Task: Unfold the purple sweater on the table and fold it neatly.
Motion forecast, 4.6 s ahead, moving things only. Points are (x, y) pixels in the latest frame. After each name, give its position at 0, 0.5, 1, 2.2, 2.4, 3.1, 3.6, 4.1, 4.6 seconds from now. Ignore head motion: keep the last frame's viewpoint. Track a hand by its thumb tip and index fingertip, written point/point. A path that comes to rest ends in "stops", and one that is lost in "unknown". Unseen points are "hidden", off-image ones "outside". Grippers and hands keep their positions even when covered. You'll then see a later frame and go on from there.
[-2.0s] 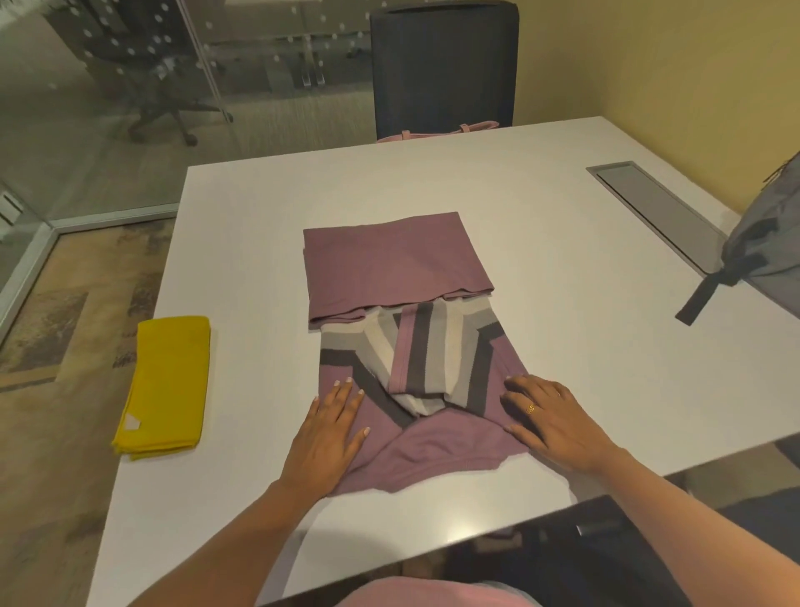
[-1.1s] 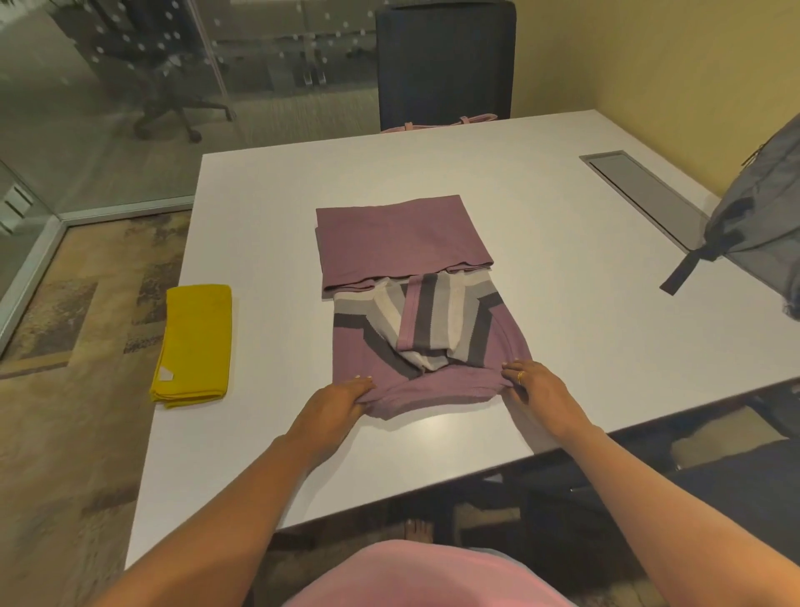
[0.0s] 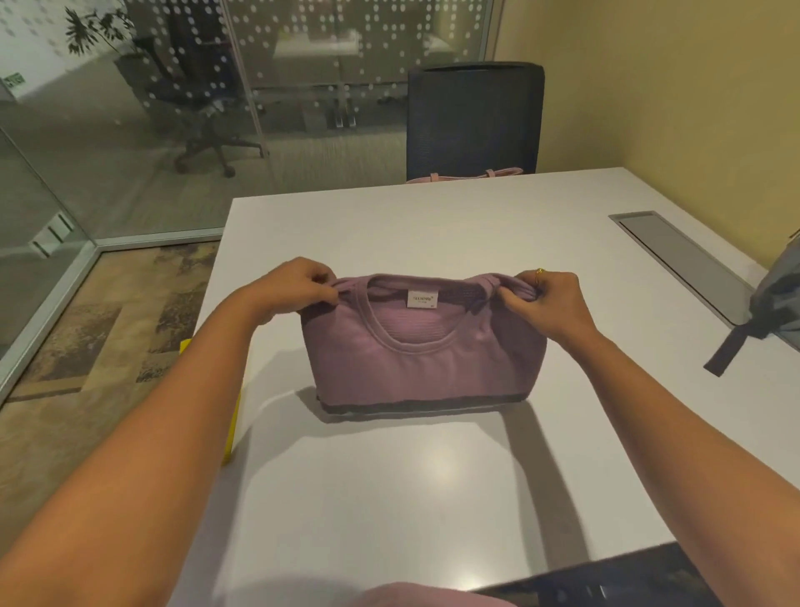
purple striped sweater: (422, 344) (414, 342) (414, 342) (413, 340) (414, 342) (412, 342) (414, 343) (412, 343) (407, 324)
left hand: (337, 296)/(337, 300) (337, 268)/(318, 257) (385, 332)/(357, 312) (328, 391)/(328, 404) (316, 389)/(316, 400) (318, 389)/(319, 395) (319, 381)/(319, 369) (329, 395)/(350, 377) (308, 321)/(305, 301)
right hand: (501, 291)/(512, 302) (473, 265)/(478, 257) (448, 324)/(452, 309) (510, 373)/(509, 370) (519, 370)/(518, 369) (516, 371)/(514, 371) (513, 370)/(513, 352) (500, 385)/(490, 364) (522, 332)/(507, 309)

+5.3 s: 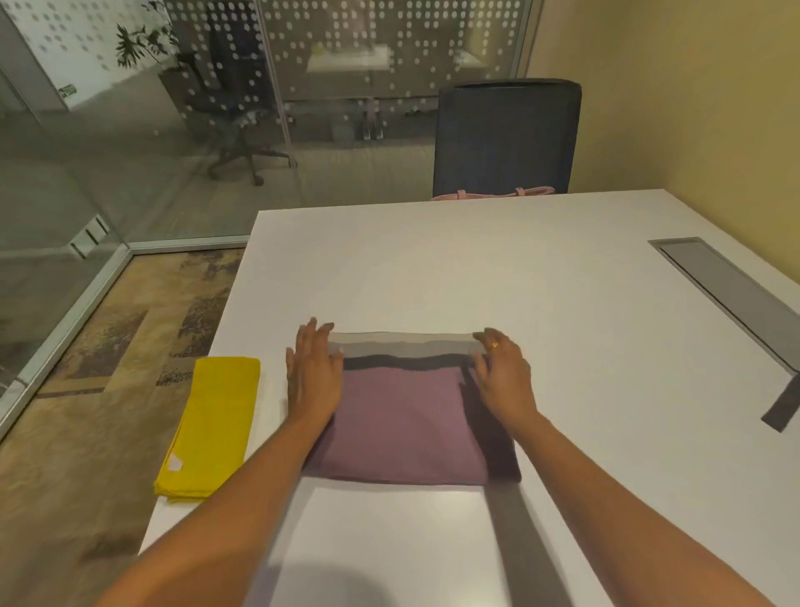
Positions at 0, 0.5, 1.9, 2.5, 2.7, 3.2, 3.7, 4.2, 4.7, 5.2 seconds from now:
purple striped sweater: (409, 407) (399, 405) (350, 393) (356, 390) (358, 391) (355, 399) (352, 405) (349, 401) (337, 398) (339, 392)
left hand: (334, 345)/(327, 319) (372, 400)/(347, 373) (271, 381)/(276, 372) (339, 355)/(325, 355) (353, 357)/(330, 355) (319, 356)/(321, 358) (319, 354)/(324, 332) (328, 361)/(329, 336) (291, 338)/(294, 325) (341, 356)/(345, 331)
right hand: (474, 347)/(476, 333) (445, 393)/(457, 369) (333, 371)/(340, 366) (359, 422)/(386, 399) (383, 435)/(400, 433) (372, 405)/(399, 412) (355, 347)/(343, 339) (337, 356)/(332, 358) (312, 362)/(307, 365) (327, 398)/(340, 384)

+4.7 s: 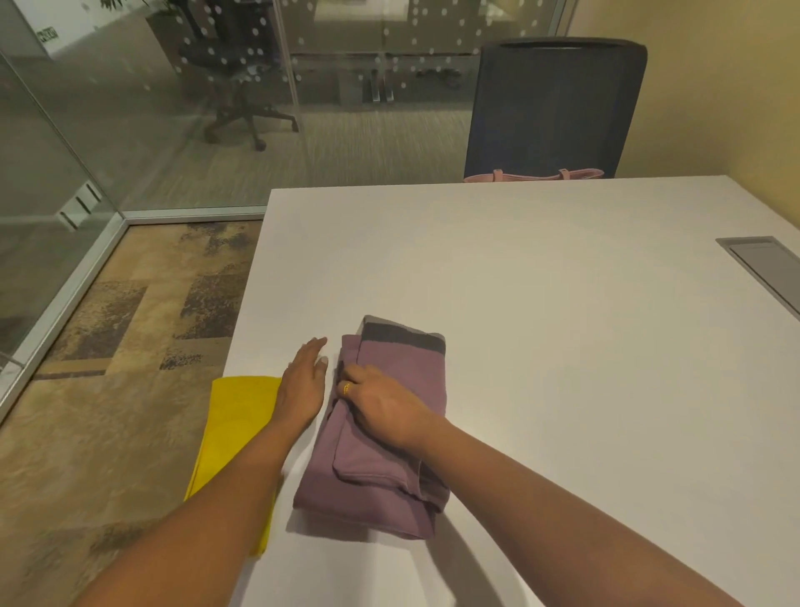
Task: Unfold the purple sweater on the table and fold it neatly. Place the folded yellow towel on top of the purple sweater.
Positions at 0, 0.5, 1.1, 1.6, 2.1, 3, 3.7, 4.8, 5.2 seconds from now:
purple striped sweater: (379, 432) (382, 425) (382, 425) (382, 425) (382, 425) (382, 425) (382, 425) (293, 460) (260, 468)
folded yellow towel: (234, 432) (234, 432) (234, 432) (234, 432) (256, 450) (238, 460) (375, 407) (275, 423) (236, 433)
left hand: (321, 355)/(322, 337) (384, 382)/(386, 350) (374, 406)/(359, 368) (348, 448)/(327, 410) (244, 479)/(205, 441) (212, 467)/(201, 437) (358, 434)/(338, 376) (248, 459)/(244, 413) (216, 468)/(212, 420)
right hand: (350, 390)/(342, 390) (371, 437)/(381, 413) (361, 487)/(367, 409) (351, 503)/(368, 464) (267, 502)/(276, 462) (234, 470)/(242, 438) (410, 425)/(402, 397) (289, 457)/(314, 406) (255, 466)/(283, 411)

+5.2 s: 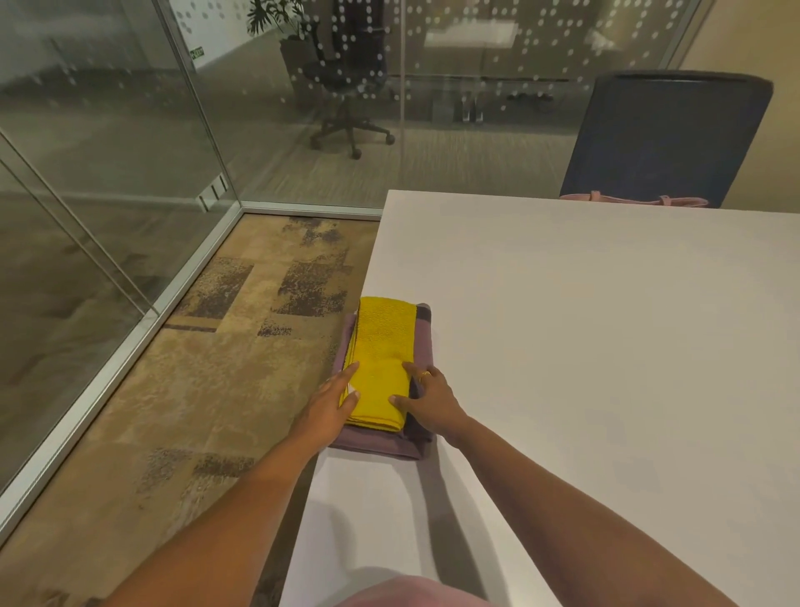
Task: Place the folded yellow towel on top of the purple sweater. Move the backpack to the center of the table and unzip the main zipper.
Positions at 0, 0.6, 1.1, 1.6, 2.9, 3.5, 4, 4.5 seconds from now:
left hand: (356, 390)/(354, 356) (359, 383)/(357, 355) (417, 387)/(414, 359) (539, 433)/(542, 385) outside outside outside outside
right hand: (388, 393)/(406, 360) (395, 397)/(412, 369) (434, 413)/(453, 388) (602, 461)/(625, 424) outside unknown

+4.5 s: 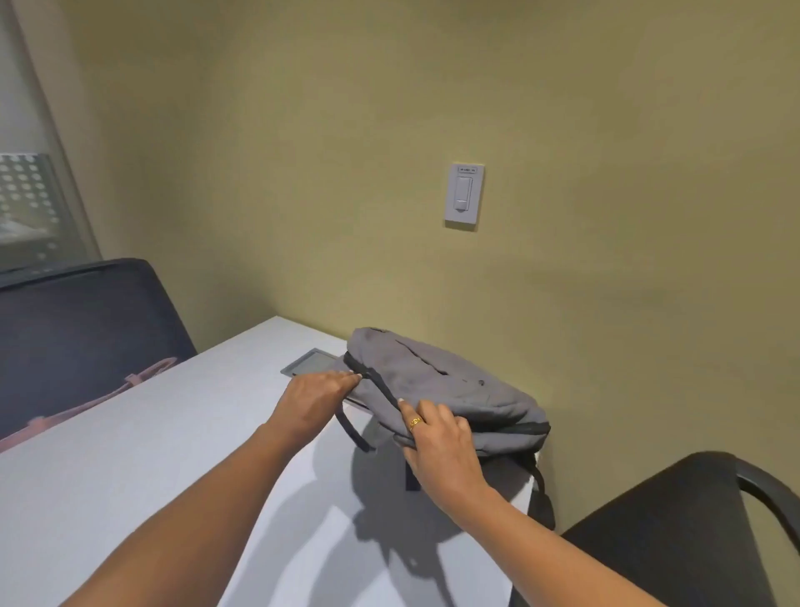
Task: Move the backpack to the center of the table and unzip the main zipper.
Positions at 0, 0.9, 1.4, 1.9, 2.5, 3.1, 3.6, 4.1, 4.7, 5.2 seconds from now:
gray backpack: (444, 394) (343, 597) (356, 583) (309, 598) outside outside outside outside outside outside
left hand: (338, 404)/(351, 395) outside outside/(253, 601) outside unknown
right hand: (396, 479)/(401, 421) outside outside/(397, 573) outside/(352, 559) outside outside outside outside outside outside

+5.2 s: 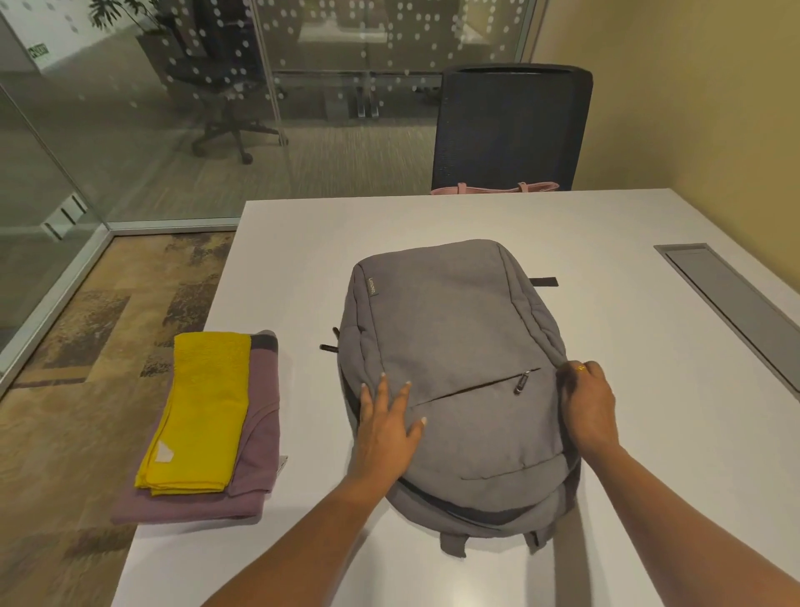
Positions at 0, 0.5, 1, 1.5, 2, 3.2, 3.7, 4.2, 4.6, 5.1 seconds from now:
gray backpack: (458, 386) (460, 380) (460, 380) (461, 378) (458, 378) (457, 376) (448, 351) stops
left hand: (425, 411)/(406, 376) (423, 417)/(408, 384) (327, 366)/(328, 340) (317, 357)/(324, 356) (311, 379)/(315, 378) (316, 440)/(328, 437) (324, 419)/(332, 418) (349, 425)/(351, 421) (365, 438)/(365, 435) (374, 426)/(388, 394)
right hand: (574, 378)/(561, 373) (473, 382)/(478, 370) (429, 393)/(434, 356) (429, 393)/(435, 355) (428, 391)/(435, 354) (405, 476)/(394, 425) (396, 440)/(385, 392) (390, 426)/(388, 384) (382, 440)/(365, 421) (396, 441)/(391, 429)

